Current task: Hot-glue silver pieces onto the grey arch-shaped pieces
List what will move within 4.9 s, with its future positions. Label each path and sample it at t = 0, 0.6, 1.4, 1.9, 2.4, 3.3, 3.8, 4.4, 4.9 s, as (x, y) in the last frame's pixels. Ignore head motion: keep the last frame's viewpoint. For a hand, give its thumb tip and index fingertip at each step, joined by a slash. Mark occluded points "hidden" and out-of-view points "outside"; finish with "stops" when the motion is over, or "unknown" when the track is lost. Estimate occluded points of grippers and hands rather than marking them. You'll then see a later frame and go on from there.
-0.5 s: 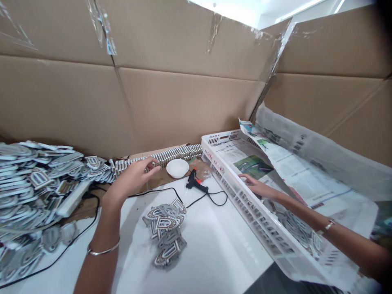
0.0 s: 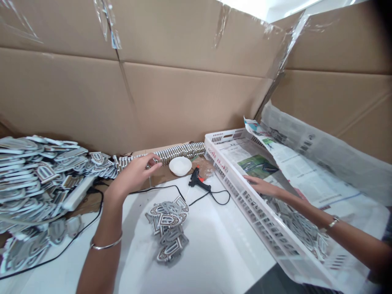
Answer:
handful of grey arch-shaped pieces: hidden hidden hidden (254, 185) (252, 167) (175, 215) hidden hidden hidden
right hand: (245, 186)/(238, 178) (251, 179)/(245, 173) (245, 184)/(237, 180) (243, 182)/(236, 179) (246, 161)/(246, 165) (222, 162)/(215, 164) unknown

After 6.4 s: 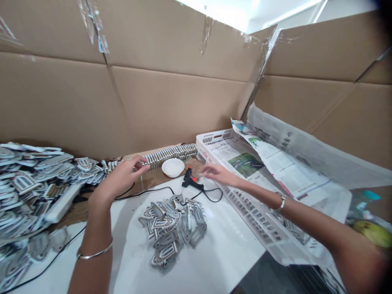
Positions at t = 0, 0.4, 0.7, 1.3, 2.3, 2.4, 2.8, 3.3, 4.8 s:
handful of grey arch-shaped pieces: hidden hidden (270, 207) (276, 212) (227, 178) (203, 192) (183, 212) (183, 212) hidden
right hand: (205, 176)/(201, 174) (240, 194)/(230, 189) (265, 213)/(248, 200) (269, 219)/(253, 205) (226, 179)/(224, 172) (201, 198)/(199, 189) (206, 185)/(195, 175) (281, 216)/(268, 202) unknown

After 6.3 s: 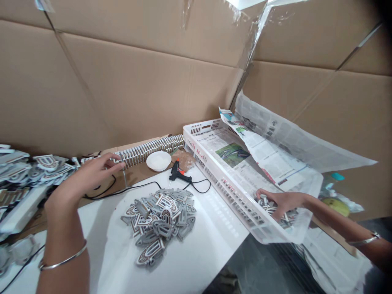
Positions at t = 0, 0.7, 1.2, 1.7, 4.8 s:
newspaper sheet: (262, 154) (262, 154) (262, 154) (262, 154) (311, 121)
handful of grey arch-shaped pieces: (274, 208) (276, 211) (274, 177) (184, 174) hidden
left hand: (124, 164)/(121, 162) (125, 164)/(122, 161) (126, 164)/(122, 162) (125, 164)/(123, 162) (266, 142)/(272, 132)
right hand: (277, 224)/(258, 202) (281, 228)/(260, 209) (271, 184)/(263, 171) (186, 182)/(184, 168) (342, 73)/(336, 87)

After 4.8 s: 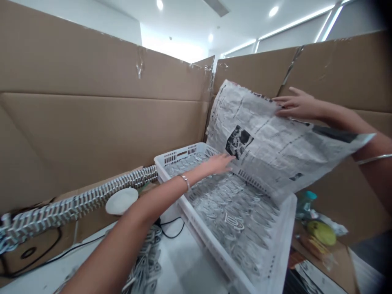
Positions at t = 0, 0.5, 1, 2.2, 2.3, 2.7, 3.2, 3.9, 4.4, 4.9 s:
newspaper sheet: (265, 145) (267, 142) (257, 153) (231, 145) stops
pile of grey arch-shaped pieces: (146, 261) (146, 261) (146, 261) (146, 261) (146, 261) (146, 261) (138, 247) (133, 263) (136, 278) (133, 291)
single grey arch-shaped piece: hidden hidden hidden (148, 182) (111, 215) outside outside hidden hidden hidden
left hand: (232, 169)/(235, 157) (249, 156)/(253, 150) (231, 164)/(229, 161) (154, 190)/(149, 174) (120, 224)/(113, 204) outside outside outside outside/(64, 285) outside/(56, 288)
right hand: (273, 106)/(276, 116) (264, 106)/(276, 109) (260, 138)/(260, 138) (191, 183)/(184, 176) (171, 217)/(164, 212) (110, 237)/(114, 234) (119, 211)/(116, 209) outside/(75, 276) outside/(70, 286) (98, 253)/(95, 248)

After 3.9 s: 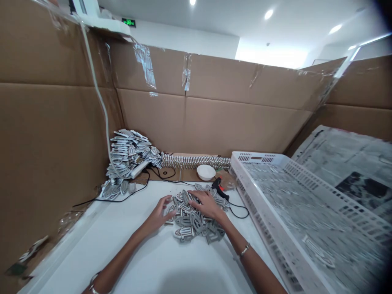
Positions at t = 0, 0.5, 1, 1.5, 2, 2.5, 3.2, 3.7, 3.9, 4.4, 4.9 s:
black hot glue gun: (219, 189) (219, 189) (219, 189) (219, 189) (219, 189) (219, 189) (217, 186) (219, 183) (224, 179) (231, 176) (234, 177)
pile of grey arch-shaped pieces: (196, 216) (198, 222) (198, 228) (199, 229) (201, 234) (201, 237) (199, 231) stops
left hand: (175, 210)/(173, 197) (181, 202)/(182, 194) (178, 201)/(179, 193) (180, 203)/(183, 200) (182, 210)/(184, 208) (183, 197)/(185, 198) (189, 181)/(188, 185) (185, 174)/(188, 176) (185, 174)/(187, 177) (221, 185)/(218, 187) (226, 184)/(227, 188)
right hand: (190, 201)/(188, 192) (189, 207)/(186, 195) (199, 189)/(195, 186) (197, 192)/(194, 194) (195, 203)/(192, 204) (202, 198)/(200, 193) (220, 194)/(220, 188) (221, 191)/(221, 181) (226, 188)/(226, 177) (229, 183)/(229, 180) (232, 185)/(232, 184)

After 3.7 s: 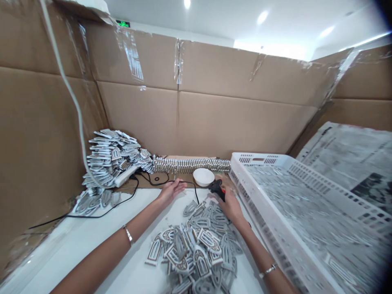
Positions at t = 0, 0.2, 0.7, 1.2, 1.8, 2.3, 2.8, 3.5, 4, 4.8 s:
black hot glue gun: (218, 189) (225, 184) (232, 181) (236, 182) (245, 175) (229, 159) (227, 158) stops
glue-stained brown card with green edge: (227, 182) (227, 182) (227, 182) (224, 184) (218, 169) (196, 147) (194, 145) (196, 145) (197, 146) (200, 148)
left hand: (179, 179)/(182, 182) (179, 180)/(182, 183) (221, 192)/(218, 194) (227, 190)/(227, 195) (215, 180)/(207, 179) (187, 165)/(185, 166) (184, 163)/(185, 161) (185, 165)/(187, 162) (186, 166)/(188, 163) (188, 169)/(191, 166)
right hand: (221, 199)/(221, 187) (226, 195)/(227, 182) (230, 189)/(230, 186) (233, 191)/(234, 191) (239, 182)/(241, 182) (221, 164)/(222, 167) (218, 163)/(218, 165) (216, 161)/(216, 163) stops

